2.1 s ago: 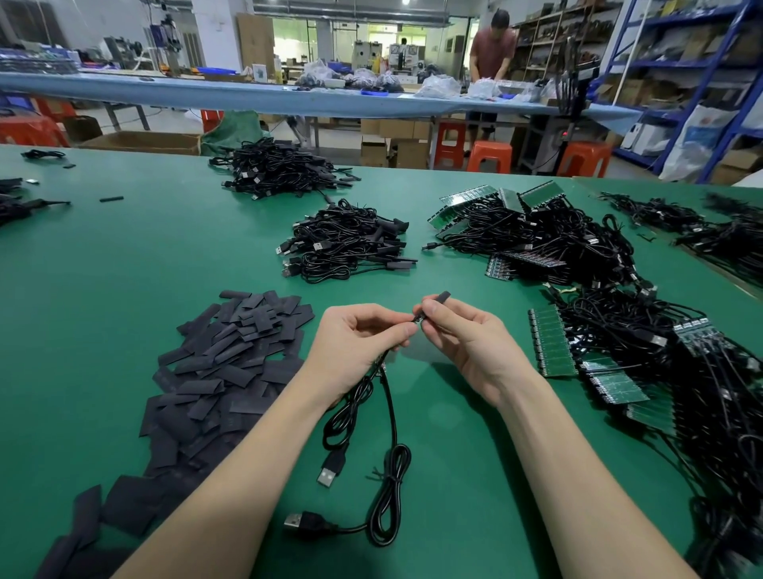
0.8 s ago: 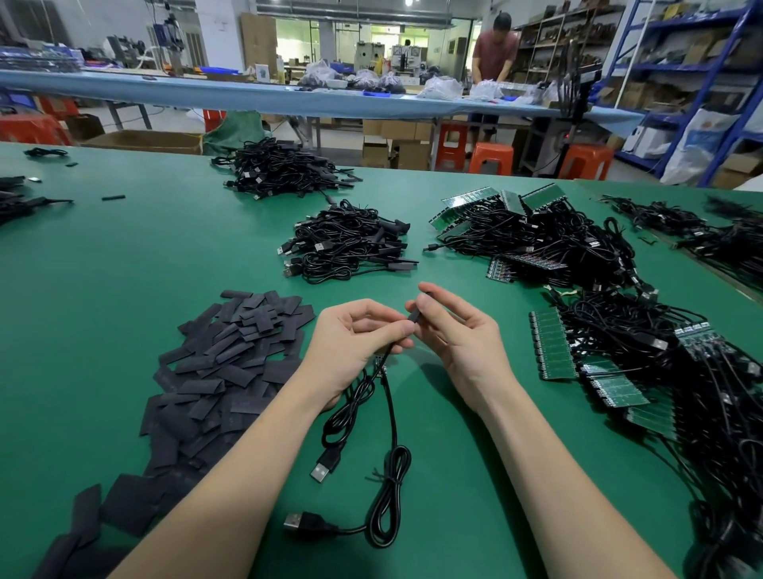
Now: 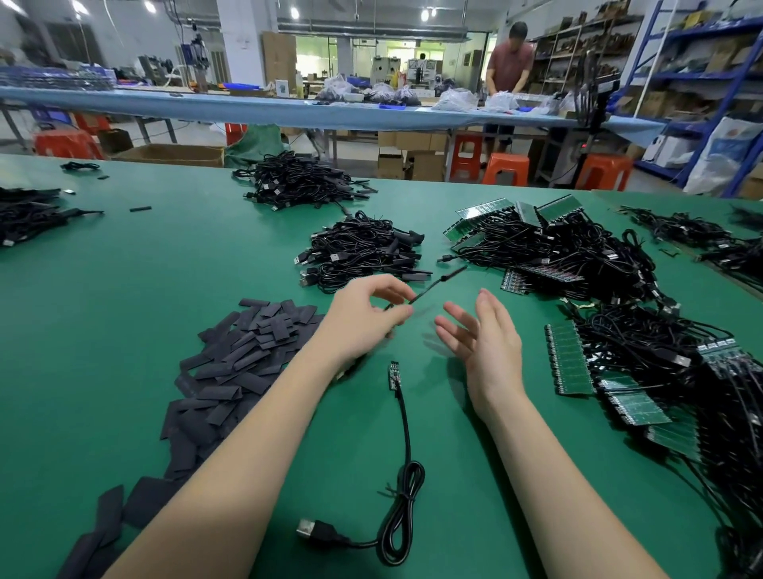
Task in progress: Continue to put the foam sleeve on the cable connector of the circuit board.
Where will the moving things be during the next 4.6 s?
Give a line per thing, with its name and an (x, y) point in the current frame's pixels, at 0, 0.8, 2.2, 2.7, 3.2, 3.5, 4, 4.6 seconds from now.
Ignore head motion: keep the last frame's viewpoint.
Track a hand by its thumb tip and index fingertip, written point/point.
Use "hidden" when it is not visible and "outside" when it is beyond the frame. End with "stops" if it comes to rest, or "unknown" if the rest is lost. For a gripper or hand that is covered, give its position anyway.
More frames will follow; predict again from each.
black USB cable with small circuit board: (355, 361) (367, 234) hidden hidden hidden hidden hidden hidden
dark foam sleeve: (453, 273) (404, 236) hidden hidden hidden hidden hidden hidden
black USB cable with small circuit board: (403, 504) (403, 504) (409, 445) (409, 447) (409, 449) (406, 454) (404, 458) (399, 463)
dark foam sleeve: hidden hidden hidden hidden (406, 271) (468, 294) (452, 303) (447, 310)
left hand: (409, 309)/(415, 300) (377, 246)/(378, 239) (429, 344)/(427, 340) unknown
right hand: (481, 295)/(478, 289) (445, 311)/(435, 314) (395, 299)/(392, 299) (299, 386)/(300, 366) (385, 289)/(409, 289) (461, 293)/(457, 287) (439, 307)/(439, 297) (438, 315)/(436, 305)

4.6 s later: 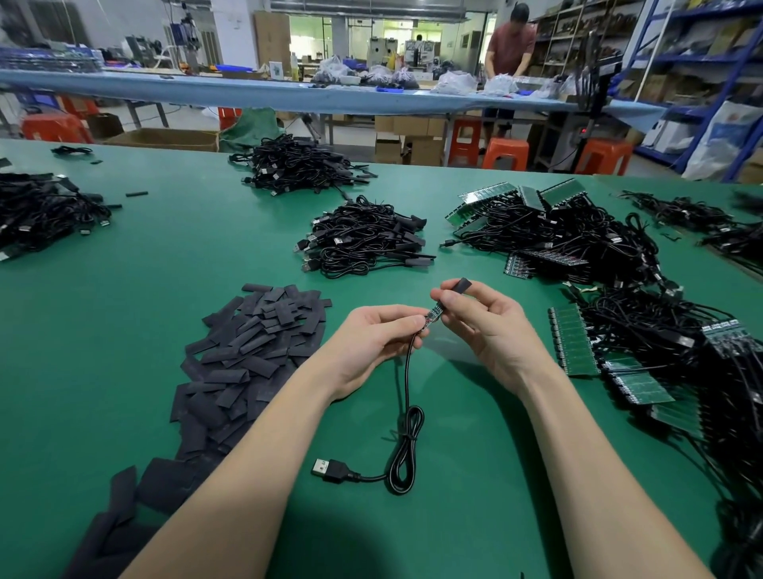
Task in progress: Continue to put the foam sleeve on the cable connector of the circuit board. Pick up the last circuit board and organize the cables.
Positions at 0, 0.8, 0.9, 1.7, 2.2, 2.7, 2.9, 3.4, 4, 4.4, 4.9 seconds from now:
black USB cable with small circuit board: (407, 443) (401, 432) (403, 425) (403, 422) (401, 418) (403, 418) (402, 417) (407, 403) (429, 338) (396, 231) (404, 214)
dark foam sleeve: (454, 293) (454, 296) (459, 297) (450, 307) (442, 300) (435, 307) (435, 304) (448, 293) (485, 284) (465, 224) (442, 222)
left hand: (422, 324)/(433, 318) (434, 332)/(424, 320) (431, 331)/(428, 320) (435, 333)/(433, 323) (429, 327)/(426, 318) (432, 328)/(427, 318) (431, 327)/(425, 317) (433, 332)/(428, 319) (441, 351)/(441, 332) (394, 241)/(400, 233) (389, 197)/(392, 198)
right hand: (446, 298)/(443, 288) (446, 304)/(440, 292) (455, 299)/(445, 291) (442, 306)/(436, 312) (435, 299)/(437, 279) (433, 298)/(433, 285) (431, 299)/(432, 286) (443, 288)/(451, 268) (484, 272)/(493, 262) (481, 278)/(485, 273) (457, 282)/(454, 282)

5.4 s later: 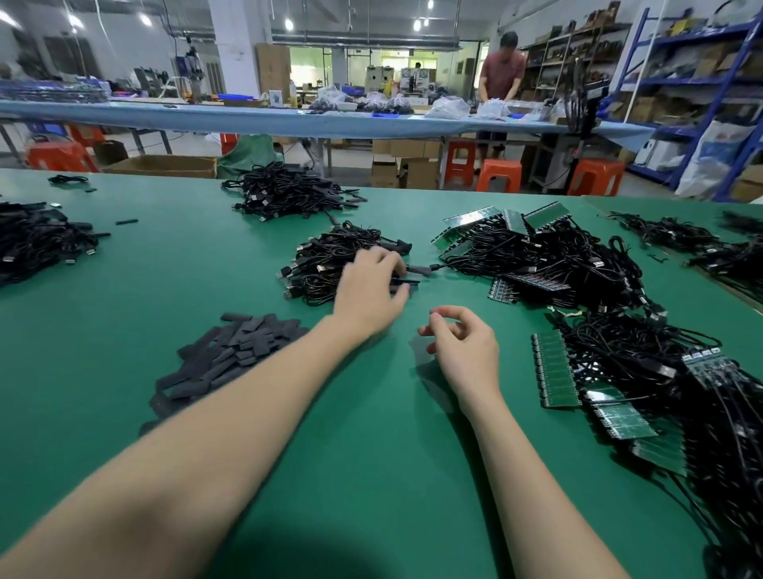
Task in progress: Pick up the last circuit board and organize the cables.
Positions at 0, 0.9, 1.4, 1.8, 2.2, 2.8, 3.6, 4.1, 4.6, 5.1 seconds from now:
green circuit board panel with black cables: (556, 369) hidden hidden (555, 335) (576, 300) (498, 236) (421, 371) (391, 368) (399, 373) (379, 395)
black USB cable with small circuit board: hidden hidden hidden hidden hidden hidden hidden hidden (430, 383) (453, 383)
left hand: (405, 283)/(399, 274) (478, 340)/(467, 349) (482, 346)/(472, 354) (548, 335)/(551, 355) (579, 310)/(574, 310) (496, 227)/(488, 234) (429, 296)/(402, 344) (421, 286)/(396, 341) (419, 289)/(396, 353) (439, 326)/(418, 381)
right hand: (434, 314)/(429, 315) (495, 353)/(520, 345) (514, 344)/(530, 337) (571, 324)/(564, 313) (613, 289)/(604, 303) (468, 313)/(500, 254) (415, 334)/(402, 364) (410, 347)/(419, 348) (418, 348)/(421, 350) (432, 312)/(437, 306)

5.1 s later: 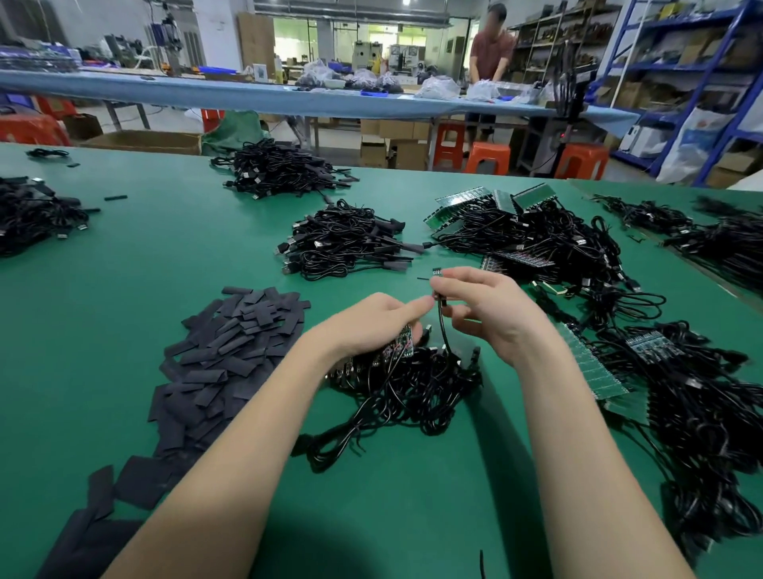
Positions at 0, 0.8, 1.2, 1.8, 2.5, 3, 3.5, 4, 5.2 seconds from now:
green circuit board panel with black cables: (381, 353) (334, 379) stops
black USB cable with small circuit board: (447, 346) (415, 339) (410, 339) (401, 338) (391, 336) (386, 343) (373, 342) (370, 337) (373, 330)
left hand: (435, 295)/(415, 345) (404, 297)/(408, 298) (400, 317)/(392, 309) (363, 319)/(369, 308) (389, 305)/(400, 300) (390, 312)/(402, 308) (387, 301)/(387, 298) (403, 294)/(399, 286) (399, 291)/(393, 284)
right hand: (428, 281)/(432, 277) (392, 289)/(401, 288) (338, 245)/(345, 253) (285, 304)/(279, 292) (409, 263)/(405, 261) (407, 278)/(410, 274) (417, 280)/(415, 267) (418, 269)/(415, 267) (405, 267)/(410, 250)

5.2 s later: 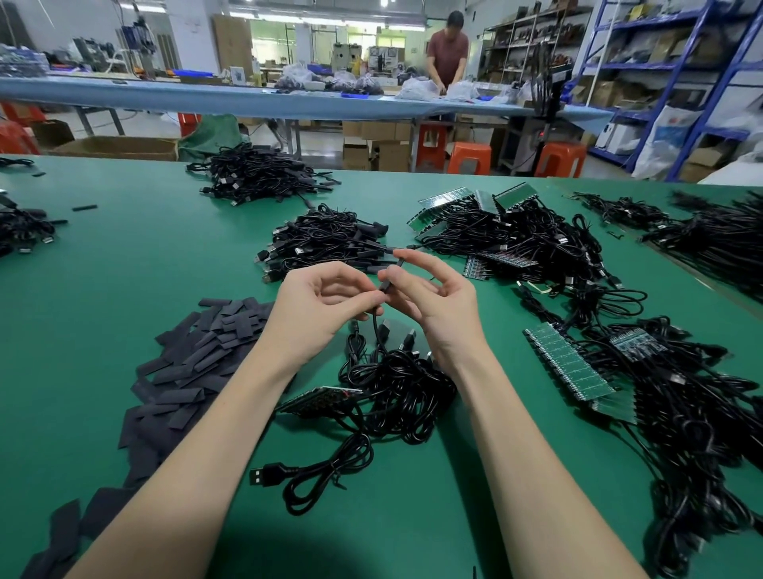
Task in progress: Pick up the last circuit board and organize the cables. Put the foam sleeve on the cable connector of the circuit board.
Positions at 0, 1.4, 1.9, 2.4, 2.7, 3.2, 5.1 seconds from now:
green circuit board panel with black cables: (320, 401) (320, 401) (320, 401) (320, 401) (320, 401) (347, 351) (345, 371)
black USB cable with small circuit board: (356, 340) (330, 229) (348, 252) hidden hidden hidden hidden
dark foam sleeve: (391, 278) (389, 172) (380, 264) hidden hidden hidden hidden
left hand: (382, 299)/(375, 292) (358, 184)/(362, 185) (360, 265)/(360, 263) (363, 276)/(369, 286) (367, 281)/(376, 294) (371, 240)/(360, 302) unknown
right hand: (388, 274)/(392, 256) (431, 265)/(428, 267) (396, 289)/(388, 294) (369, 294)/(366, 303) (327, 380)/(322, 367) (373, 317)/(374, 311) (253, 313)/(274, 307)

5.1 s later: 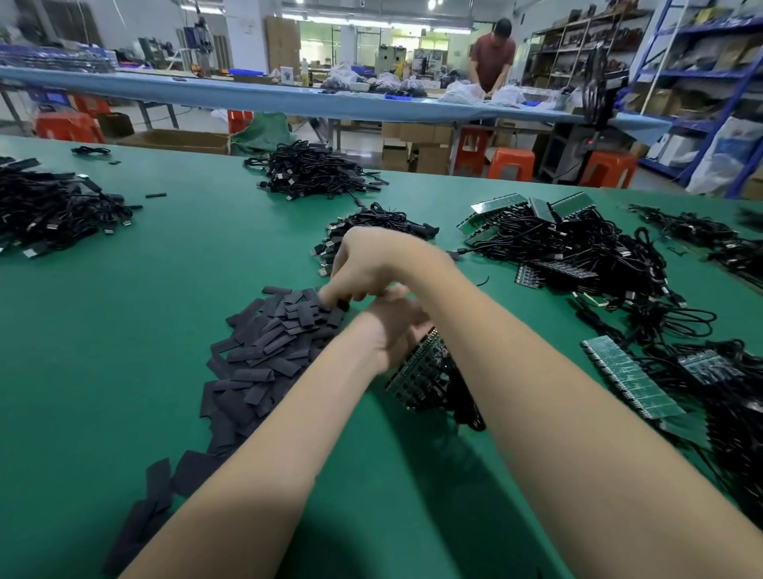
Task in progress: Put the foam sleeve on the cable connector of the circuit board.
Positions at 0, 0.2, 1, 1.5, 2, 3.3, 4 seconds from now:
black USB cable with small circuit board: hidden (465, 347) (461, 347) (460, 352) (450, 340) (446, 334) (450, 332)
dark foam sleeve: (329, 301) (388, 213) (478, 255) (472, 275) (478, 266) stops
right hand: (325, 303)/(341, 300) (388, 224)/(383, 222) (476, 260)/(471, 250) (474, 281)/(462, 270) (482, 261)/(475, 261) (482, 275)/(470, 269) (489, 264)/(486, 243)

